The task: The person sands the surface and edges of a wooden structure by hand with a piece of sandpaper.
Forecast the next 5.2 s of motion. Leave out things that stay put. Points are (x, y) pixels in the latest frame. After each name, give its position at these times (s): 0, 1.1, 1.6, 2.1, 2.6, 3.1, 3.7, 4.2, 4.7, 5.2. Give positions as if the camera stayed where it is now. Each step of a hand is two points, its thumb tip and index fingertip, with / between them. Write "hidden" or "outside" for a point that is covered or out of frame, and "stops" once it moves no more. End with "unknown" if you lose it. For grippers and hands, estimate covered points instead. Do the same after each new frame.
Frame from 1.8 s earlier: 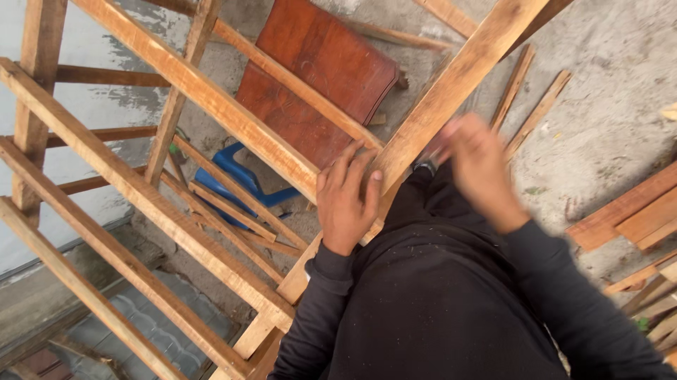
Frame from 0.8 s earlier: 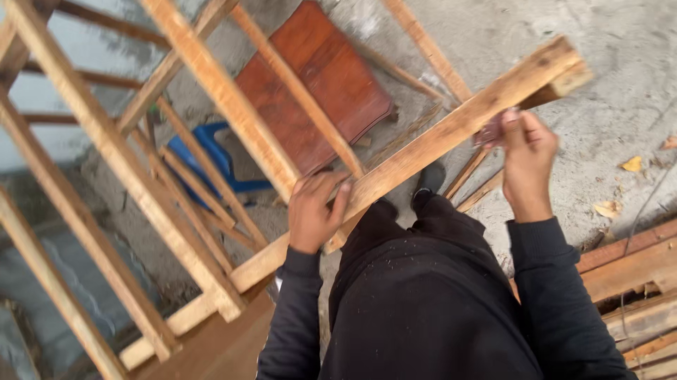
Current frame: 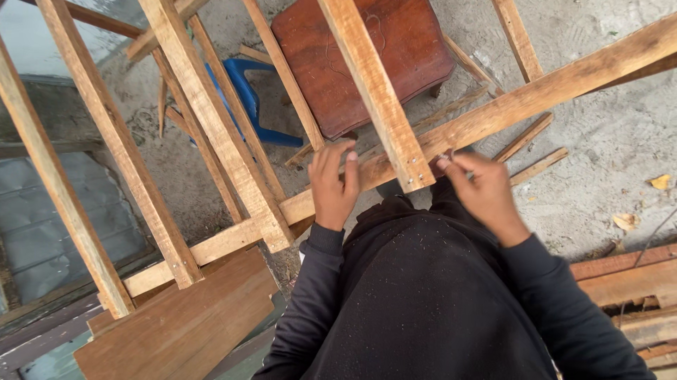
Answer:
folded reddish-brown sandpaper: (441, 161) (404, 205) (318, 219) (336, 225) (337, 211) (301, 175) (326, 157) (333, 160) (326, 157) (334, 157)
left hand: (351, 156)/(353, 146) (263, 193)/(266, 179) (253, 202)/(253, 186) (250, 215)/(254, 204) (241, 209)/(246, 199) (240, 178)/(247, 175) (244, 173)/(253, 171) (239, 177)/(245, 165) (241, 172)/(248, 160) (243, 173)/(250, 161)
right hand: (443, 166)/(441, 161) (399, 197)/(402, 197) (313, 219)/(317, 216) (343, 220)/(342, 222) (343, 202)/(343, 207) (302, 170)/(300, 174) (321, 157)/(321, 156) (326, 163)/(319, 169) (325, 161)/(318, 163) (330, 159)/(327, 147)

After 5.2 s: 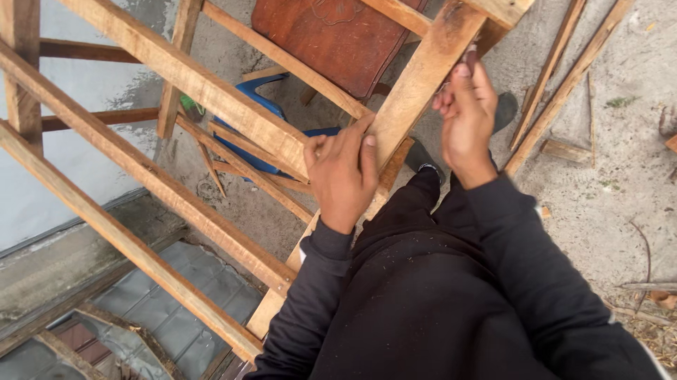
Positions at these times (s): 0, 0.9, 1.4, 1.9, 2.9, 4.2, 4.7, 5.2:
folded reddish-brown sandpaper: (463, 65) (419, 124) (384, 173) (395, 162) (462, 109) (454, 129) (437, 152) (404, 204)
left hand: (367, 134)/(369, 115) (359, 138)/(362, 120) (354, 144)/(360, 121) (355, 152)/(363, 130) (375, 149)/(381, 135) (378, 150)/(382, 136) (369, 162)/(373, 146) (273, 274)/(273, 264)
right hand: (460, 69)/(446, 60) (408, 138)/(417, 150) (390, 175)/(398, 178) (394, 171)/(394, 173) (462, 113)/(459, 121) (466, 128)/(468, 135) (428, 166)/(440, 167) (409, 209)/(410, 200)

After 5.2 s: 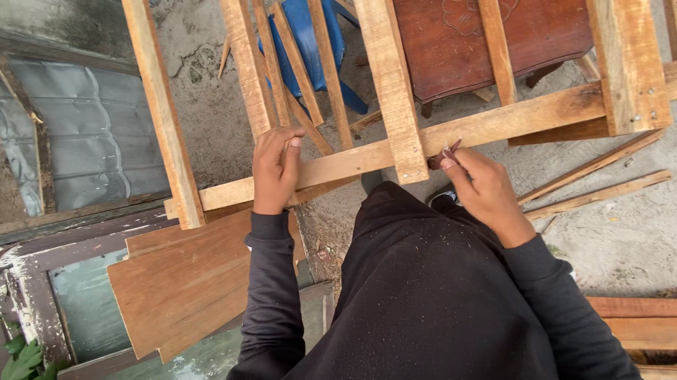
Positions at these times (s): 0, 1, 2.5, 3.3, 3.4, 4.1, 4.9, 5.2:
folded reddish-brown sandpaper: (443, 157) (377, 142) (381, 139) (330, 175) (366, 167) (329, 174) (306, 173) (325, 161)
left hand: (296, 139)/(301, 133) (308, 122)/(315, 126) (311, 125)/(317, 125) (311, 137)/(318, 136) (310, 131)/(317, 131) (311, 129)/(318, 128) (300, 112)/(309, 109) (302, 113)/(309, 110)
right hand: (446, 162)/(448, 159) (374, 145)/(372, 154) (390, 133)/(381, 135) (339, 171)/(334, 176) (372, 164)/(364, 170) (332, 173)/(327, 179) (307, 182)/(315, 176) (320, 172)/(332, 183)

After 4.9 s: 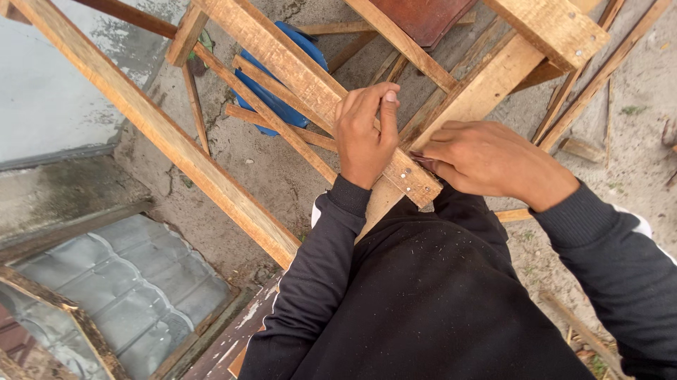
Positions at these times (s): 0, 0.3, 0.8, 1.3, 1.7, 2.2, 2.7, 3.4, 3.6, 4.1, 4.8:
folded reddish-brown sandpaper: (422, 159) (431, 137) (472, 83) (490, 86) (501, 82) (432, 146) (461, 111) (453, 161) (501, 125) (419, 162) (375, 191)
left hand: (391, 95)/(396, 88) (394, 94)/(397, 88) (390, 95)/(397, 91) (393, 98)/(395, 98) (397, 101)/(402, 98) (399, 102)/(404, 98) (406, 97)/(410, 92) (406, 91)/(413, 85) (375, 127)/(380, 112) (303, 206)/(306, 200) (298, 194)/(307, 188)
right hand: (433, 166)/(431, 157) (435, 149)/(450, 156) (467, 97)/(485, 85) (490, 96)/(484, 102) (507, 81)/(503, 89) (444, 154)/(440, 152) (474, 110)/(472, 113) (463, 162)/(465, 160) (508, 118)/(514, 120) (428, 162)/(420, 153) (377, 189)/(374, 189)

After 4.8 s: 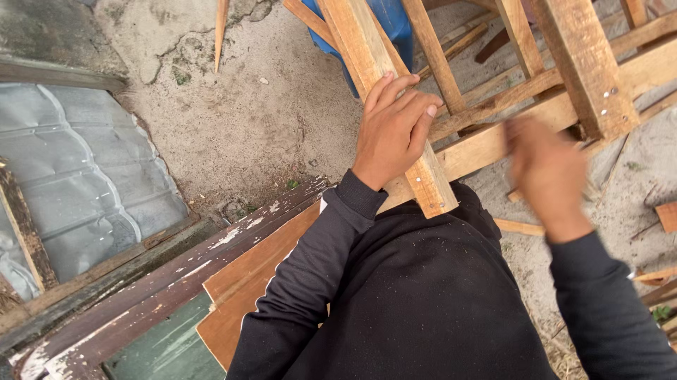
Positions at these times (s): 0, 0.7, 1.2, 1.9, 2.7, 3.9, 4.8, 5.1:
folded reddish-brown sandpaper: (510, 135) (451, 184) (521, 162) (488, 150) (514, 157) (484, 169) (505, 160) (486, 168)
left hand: (433, 104)/(439, 103) (425, 98)/(431, 96) (431, 93)/(437, 91) (462, 100)/(460, 92) (474, 100)/(468, 98) (478, 95)/(472, 95) (476, 100)/(473, 97) (481, 97)/(476, 97)
right hand: (514, 133)/(509, 133) (453, 191)/(447, 186) (527, 163)/(523, 160) (503, 146)/(503, 144) (506, 157)/(517, 165) (488, 174)/(496, 173) (517, 156)/(517, 152) (493, 168)/(496, 169)

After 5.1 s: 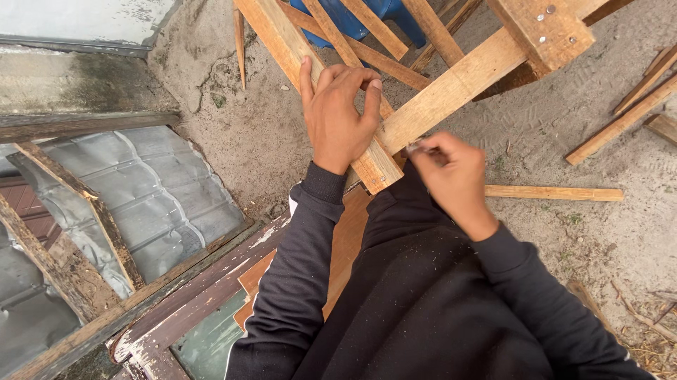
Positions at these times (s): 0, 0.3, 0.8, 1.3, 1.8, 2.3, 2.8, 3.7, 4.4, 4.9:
folded reddish-brown sandpaper: (415, 148) (423, 146) (420, 150) (418, 149) (416, 152) (457, 139) (432, 149) (483, 107) (495, 106) (500, 104)
left hand: (377, 81)/(378, 80) (379, 82)/(380, 84) (380, 88)/(380, 86) (379, 89)/(379, 87) (379, 87)/(379, 86) (384, 93)/(384, 92) (398, 108)/(398, 103) (401, 116)/(405, 113) (405, 114)/(407, 111) (406, 114)/(409, 112)
right hand: (422, 146)/(424, 147) (418, 147)/(424, 147) (422, 158)/(427, 145) (410, 161)/(427, 147) (420, 150)/(420, 147) (451, 138)/(451, 141) (437, 142)/(424, 152) (477, 114)/(464, 128) (499, 95)/(487, 110) (503, 96)/(487, 111)

